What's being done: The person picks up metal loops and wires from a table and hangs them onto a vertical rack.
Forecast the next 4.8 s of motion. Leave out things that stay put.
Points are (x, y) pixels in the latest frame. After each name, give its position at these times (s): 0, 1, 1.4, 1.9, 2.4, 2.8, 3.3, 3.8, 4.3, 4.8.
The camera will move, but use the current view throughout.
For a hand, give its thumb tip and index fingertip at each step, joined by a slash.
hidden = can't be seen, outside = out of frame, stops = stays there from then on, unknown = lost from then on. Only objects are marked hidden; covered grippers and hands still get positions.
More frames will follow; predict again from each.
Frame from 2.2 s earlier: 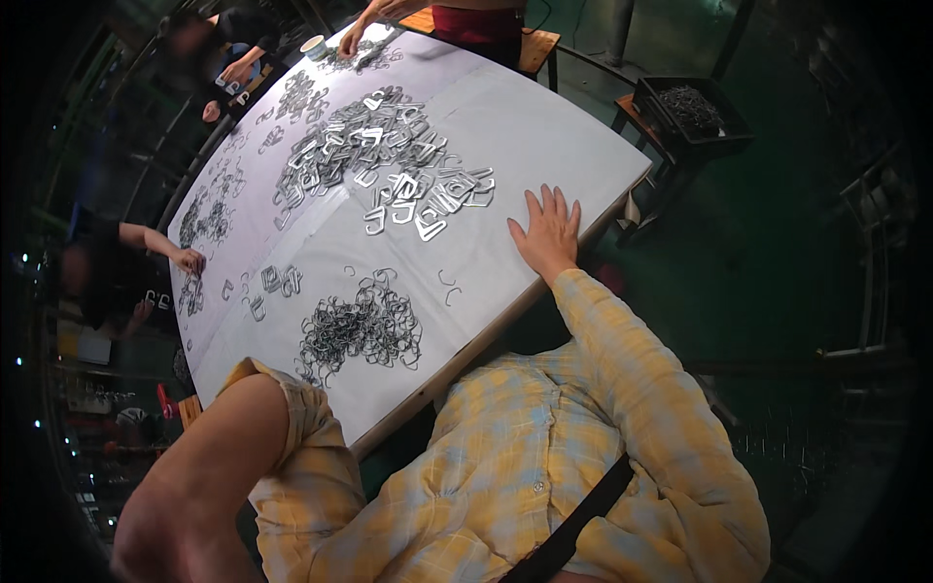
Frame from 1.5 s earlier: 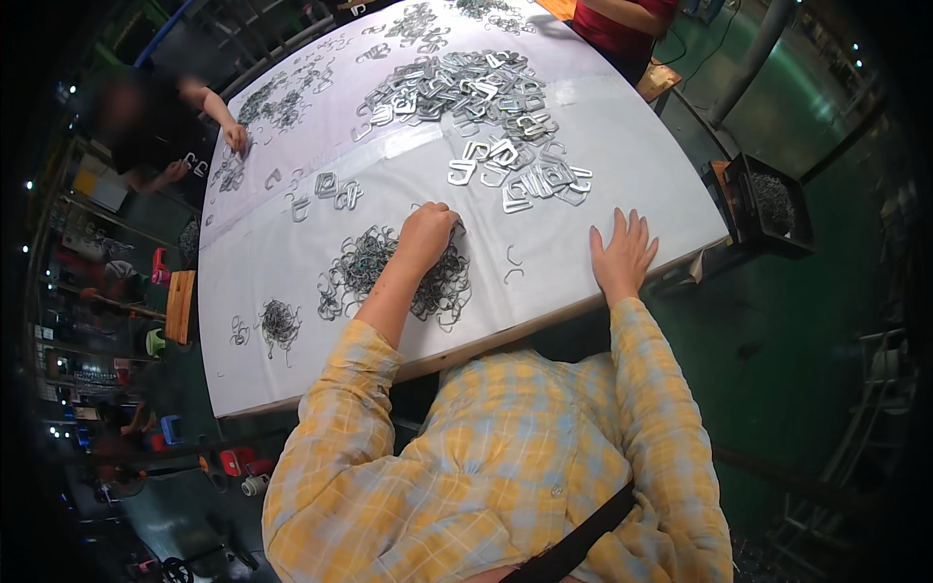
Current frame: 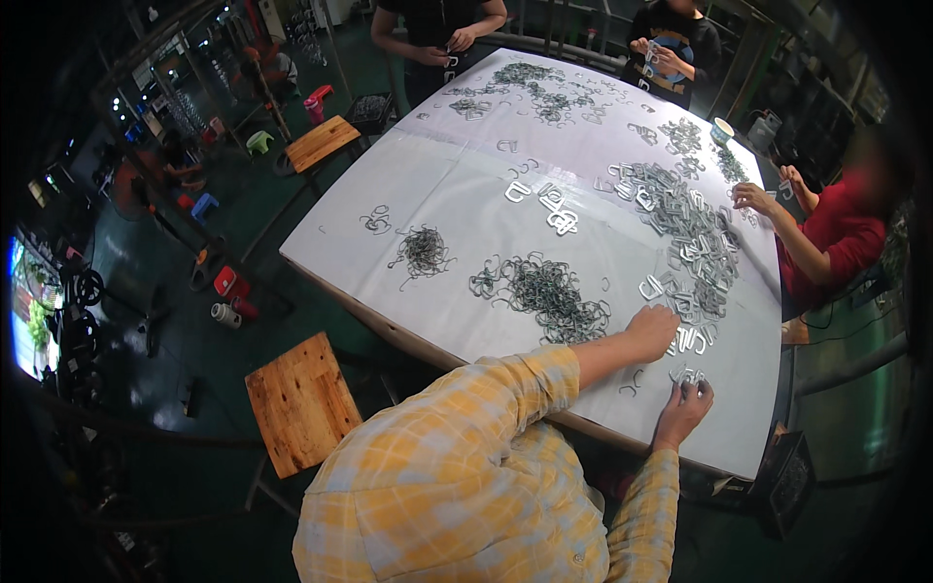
chain of linked metal hooks: hidden (691, 389) (684, 386) (674, 393) (662, 383) (664, 375) (663, 392) (659, 405) (676, 422) (683, 419)
left hand: (656, 341)/(664, 331) (690, 379)/(687, 376) (689, 377)/(687, 372) (685, 385)/(682, 378) (674, 365)/(671, 362) (665, 357)/(662, 354) (671, 376)/(666, 372) (663, 393)/(661, 389) (678, 413)/(676, 408) (679, 415)/(685, 404)
right hand: (679, 389)/(686, 385) (692, 396)/(692, 384) (682, 397)/(688, 385) (680, 393)/(674, 384) (668, 392)/(662, 386) (670, 375)/(685, 370) (674, 379)/(675, 374) (671, 387)/(678, 382) (695, 404)/(698, 399) (710, 417)/(713, 412)

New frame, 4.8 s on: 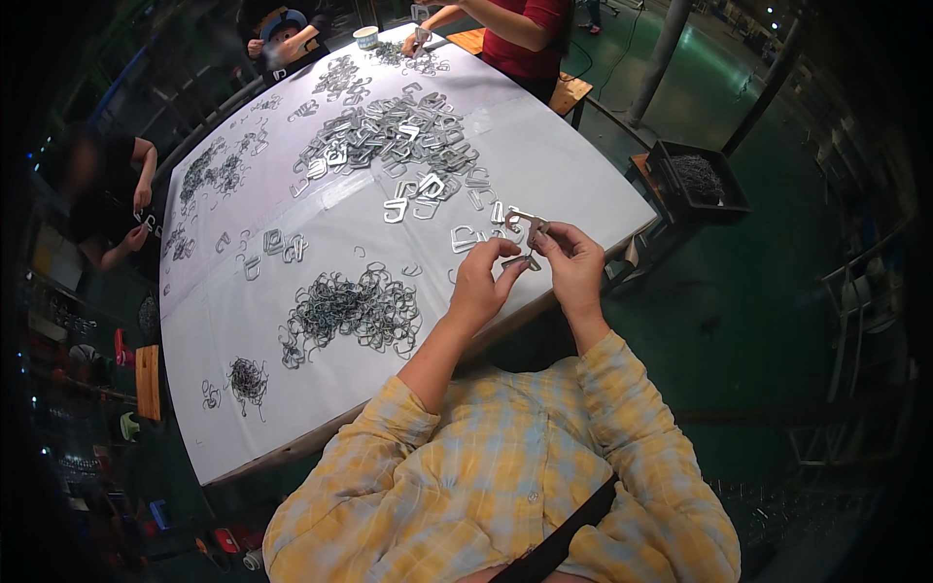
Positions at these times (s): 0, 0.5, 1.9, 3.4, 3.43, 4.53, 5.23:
chain of linked metal hooks: (522, 261) (572, 246) (565, 316) (531, 346) (532, 345) (540, 327) (546, 325)
flat silver metal hook: hidden (518, 254) (518, 254) (515, 250) (518, 248) (549, 311) (552, 317)
left hand: (517, 261)/(511, 249) (475, 267)/(464, 242) (414, 254)/(407, 254) (537, 346)/(528, 342) (536, 346)/(528, 342) (537, 341)/(533, 329) (417, 268)/(415, 266)
right hand: (538, 235)/(536, 228) (596, 241)/(596, 232) (582, 312)/(580, 304) (510, 257)/(531, 238) (511, 257)/(532, 237) (561, 320)/(567, 313) (566, 325)/(568, 312)

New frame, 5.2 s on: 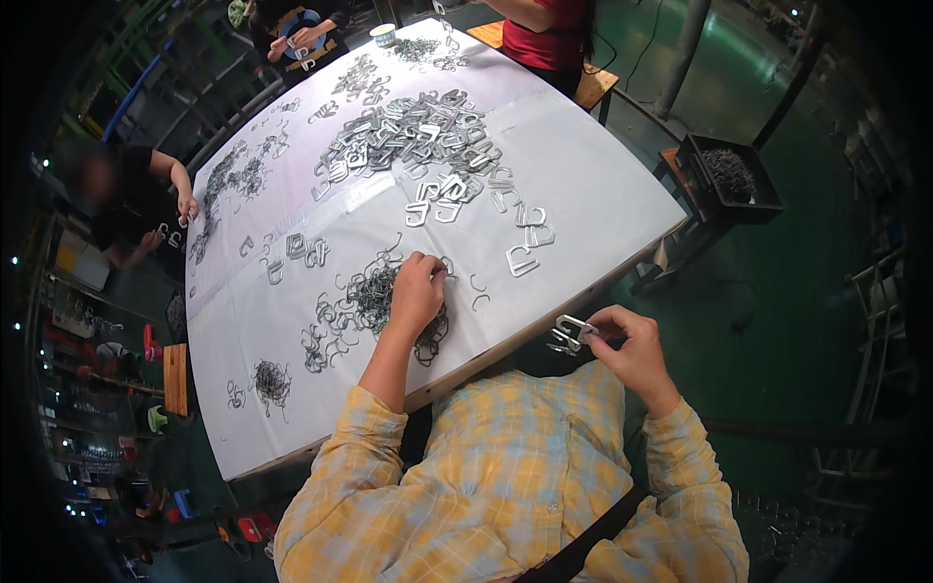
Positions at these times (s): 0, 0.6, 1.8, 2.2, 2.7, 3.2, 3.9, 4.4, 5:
chain of linked metal hooks: (569, 335) (563, 335) (550, 338) (548, 335) (546, 345) (543, 347) (548, 345) (554, 338) (567, 327)
flat silver metal hook: (573, 329) (564, 327) (553, 329) (550, 329) hidden hidden hidden hidden hidden
flat silver metal hook: (522, 261) (522, 261) (522, 261) (522, 261) (522, 261) (524, 263) (544, 279) (547, 304) (568, 317)
left hand: (440, 273)/(438, 270) (454, 272)/(456, 278) (439, 277)/(440, 278) (534, 336)/(528, 329) (544, 339)/(544, 330) (543, 346)/(541, 342) (553, 336)/(551, 329) (555, 333)/(552, 327) (442, 283)/(444, 277)
right hand: (589, 336)/(591, 323) (579, 334)/(582, 315) (565, 336)/(570, 312) (558, 338)/(563, 310) (571, 329)/(569, 304) (520, 283)/(526, 272) (563, 279)/(558, 269) (569, 307)/(564, 295) (589, 320)/(585, 310)

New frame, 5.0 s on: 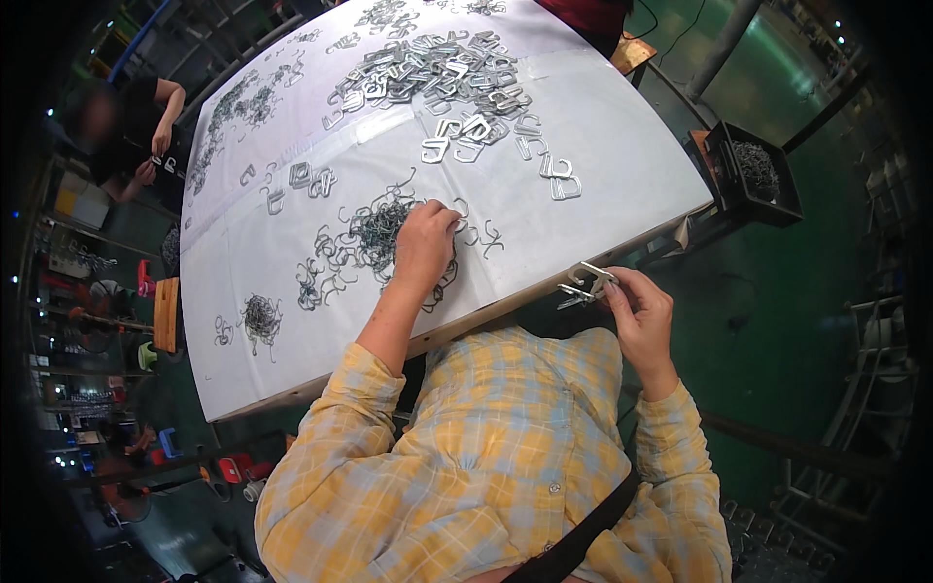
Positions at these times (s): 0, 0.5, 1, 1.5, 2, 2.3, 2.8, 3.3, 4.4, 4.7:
chain of linked metal hooks: (585, 289) (577, 292) (568, 299) (566, 298) (572, 298) (575, 299) (583, 299) (562, 311) (562, 311) (573, 299)
flat silver metal hook: (590, 278) (589, 282) (570, 288) (565, 288) hidden hidden hidden hidden hidden hidden
flat silver metal hook: (566, 188) (566, 188) (566, 188) (566, 188) (566, 188) (566, 188) (566, 188) (557, 189) (586, 227) (589, 267)
left hand: (454, 225)/(457, 219) (437, 223)/(438, 226) (444, 224)/(442, 227) (483, 224)/(483, 224) (591, 295)/(586, 289) (586, 290)/(579, 282) (576, 300)/(576, 290) (563, 310)/(567, 301) (566, 305)/(567, 300) (577, 306)/(575, 298)
right hand: (609, 285)/(606, 274) (602, 289)/(598, 278) (591, 291)/(585, 278) (590, 287)/(590, 280) (592, 290)/(594, 287) (592, 288)/(593, 284) (590, 298)/(589, 294) (544, 200)/(563, 177) (583, 241)/(582, 194) (596, 285)/(586, 230)

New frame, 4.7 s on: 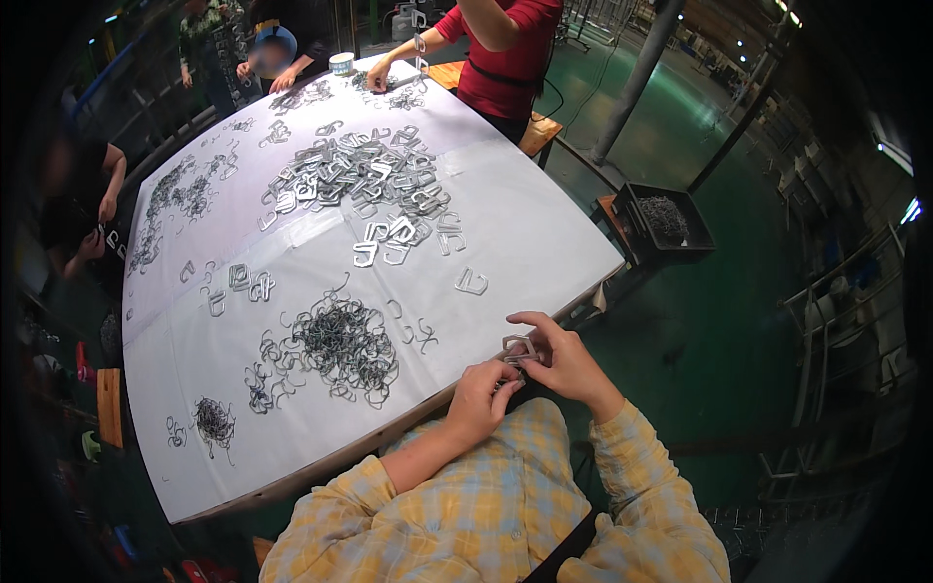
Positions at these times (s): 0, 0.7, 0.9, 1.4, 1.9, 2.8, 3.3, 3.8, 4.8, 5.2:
chain of linked metal hooks: (509, 377) (522, 360) (525, 361) (525, 372) (518, 370) (501, 369) (504, 369) (495, 372) (495, 388) (496, 365)
flat silver metal hook: (519, 350) (508, 354) (504, 354) (506, 364) (519, 363) (506, 362) hidden hidden hidden hidden
flat silver metal hook: (471, 281) (471, 281) (471, 281) (471, 281) (471, 281) (471, 281) (471, 281) (471, 281) (505, 296) (496, 320)
left hand: (513, 383)/(510, 377) (523, 385)/(516, 380) (526, 385)/(518, 379) (528, 393)/(519, 384) (392, 304)/(399, 298) (388, 307)/(383, 308) (497, 371)/(491, 365) (495, 371)/(494, 363) (501, 388)/(501, 381) (501, 367)/(501, 358)
right hand: (528, 362)/(512, 316) (528, 374)/(526, 348) (530, 371)/(531, 358) (538, 375)/(543, 365) (541, 370)/(544, 364) (516, 367)/(519, 362) (510, 370)/(512, 363) (504, 374)/(505, 367) (498, 287)/(504, 274) (508, 320)/(507, 314)

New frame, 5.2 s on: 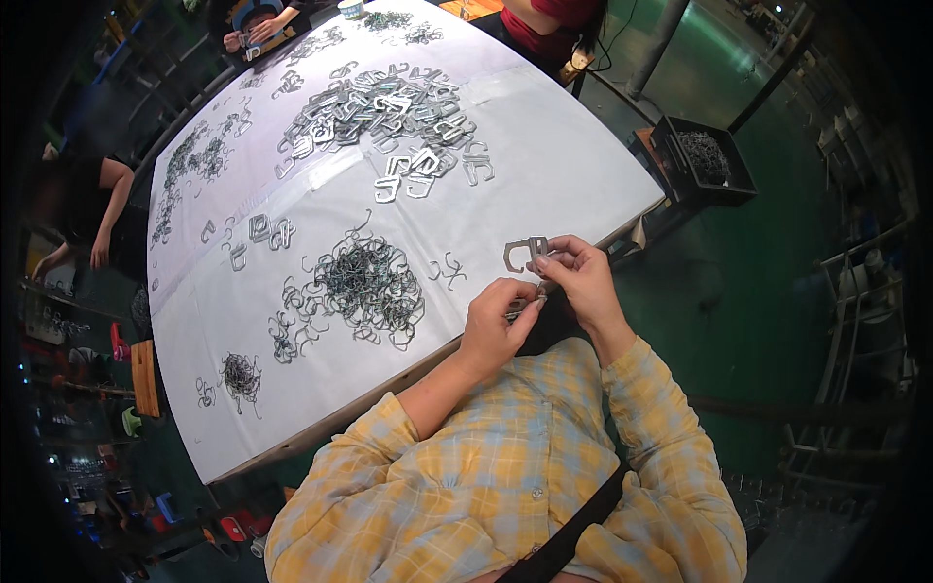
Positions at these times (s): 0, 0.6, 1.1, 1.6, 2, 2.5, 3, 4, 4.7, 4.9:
chain of linked metal hooks: (526, 303) (531, 284) (554, 294) (544, 307) (544, 308) (537, 310) (533, 314) (521, 320) stops
flat silver metal hook: (526, 254) (539, 273) (564, 280) (561, 291) (553, 294) (548, 297) (540, 302) hidden hidden hidden
left hand: (532, 305)/(531, 296) (528, 300)/(527, 289) (459, 183)/(431, 159) (368, 220)/(358, 210) (346, 285)/(347, 265) (348, 266)/(345, 263) (363, 270)/(358, 270) (520, 322)/(521, 316) stops
right hand: (539, 254)/(538, 247) (553, 278)/(556, 273) (576, 289)/(578, 280) (575, 299)/(577, 292) (568, 304)/(571, 297) (563, 307)/(566, 301) (551, 312)/(556, 305) (530, 251)/(527, 238) (494, 239)/(494, 235) (514, 238)/(514, 233)

